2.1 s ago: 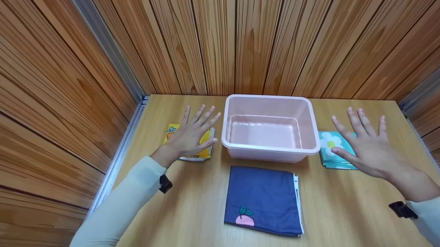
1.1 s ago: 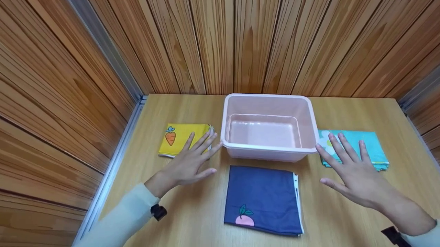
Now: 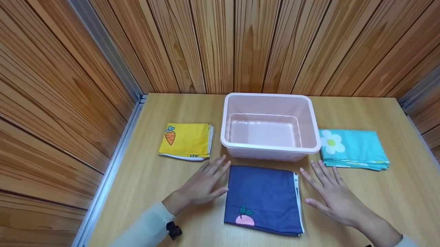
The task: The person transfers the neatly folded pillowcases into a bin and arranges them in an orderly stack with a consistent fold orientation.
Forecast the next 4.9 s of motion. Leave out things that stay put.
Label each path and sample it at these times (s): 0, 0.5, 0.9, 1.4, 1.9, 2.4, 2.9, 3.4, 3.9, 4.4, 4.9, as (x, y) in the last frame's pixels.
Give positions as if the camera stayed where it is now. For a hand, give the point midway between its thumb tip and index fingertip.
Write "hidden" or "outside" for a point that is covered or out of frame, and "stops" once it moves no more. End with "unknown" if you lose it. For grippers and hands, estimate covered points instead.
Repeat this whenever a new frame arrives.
left hand: (232, 176) (238, 179) (240, 179) (236, 177) (236, 176) (235, 174) (241, 177) (244, 176) (241, 177) (239, 170) (238, 169)
right hand: (305, 184) (298, 186) (295, 186) (298, 184) (299, 182) (301, 183) (297, 185) (297, 187) (299, 184) (301, 176) (294, 179)

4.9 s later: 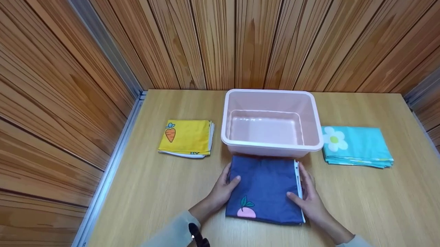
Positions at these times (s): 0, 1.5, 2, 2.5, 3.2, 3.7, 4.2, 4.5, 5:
navy folded pillowcase with peach print: (265, 189) (265, 192) (267, 191) (268, 191) (270, 191) (270, 188) (272, 185) (273, 183) (275, 180)
left hand: (239, 167) (247, 178) (248, 176) (248, 175) (247, 174) (246, 171) (247, 167) (246, 166) (247, 163)
right hand: (296, 177) (288, 186) (289, 184) (292, 183) (297, 183) (299, 181) (302, 178) (303, 177) (307, 173)

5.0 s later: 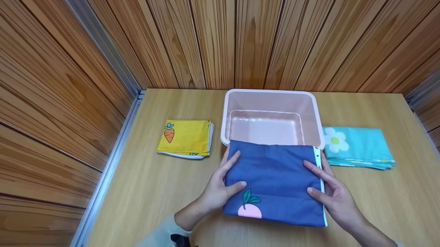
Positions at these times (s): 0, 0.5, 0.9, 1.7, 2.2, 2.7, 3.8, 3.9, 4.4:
navy folded pillowcase with peach print: (275, 183) (276, 176) (277, 169) (280, 153) (281, 145) (281, 137) (280, 117) (280, 115) (279, 112)
left hand: (247, 165) (247, 159) (249, 152) (250, 135) (250, 127) (252, 119) (252, 101) stops
right hand: (308, 175) (310, 169) (312, 162) (314, 145) (314, 136) (314, 127) (314, 105) (315, 103) (312, 100)

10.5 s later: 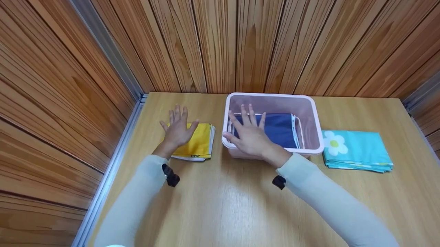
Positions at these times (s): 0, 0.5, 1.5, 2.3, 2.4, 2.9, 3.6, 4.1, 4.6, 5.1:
yellow folded pillowcase with carrot print: (189, 141) (189, 141) (189, 141) (189, 141) (190, 141) (190, 145) (186, 148) stops
left hand: (196, 113) (180, 118) (164, 130) (170, 138) (171, 138) (171, 140) stops
right hand: (229, 123) (210, 131) (195, 142) (203, 152) (204, 153) (213, 143) (214, 146) (210, 148) (212, 147) (206, 149)

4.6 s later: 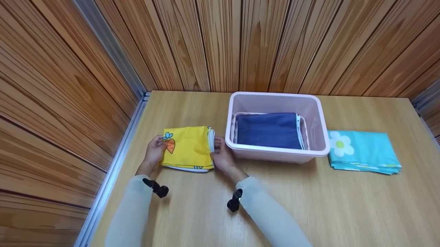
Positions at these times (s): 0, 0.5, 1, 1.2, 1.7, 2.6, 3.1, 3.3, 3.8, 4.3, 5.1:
yellow folded pillowcase with carrot print: (188, 148) (189, 151) (191, 151) (191, 152) (191, 152) (188, 150) (186, 146) (185, 145) (184, 142) (182, 138) (183, 129)
left hand: (170, 142) (173, 141) (179, 146) (180, 146) (179, 147) (175, 145) (172, 141) (171, 140) (170, 137) (168, 133) (168, 124)
right hand: (215, 147) (208, 149) (209, 152) (210, 152) (210, 153) (207, 151) (205, 147) (205, 146) (204, 143) (202, 139) (204, 128)

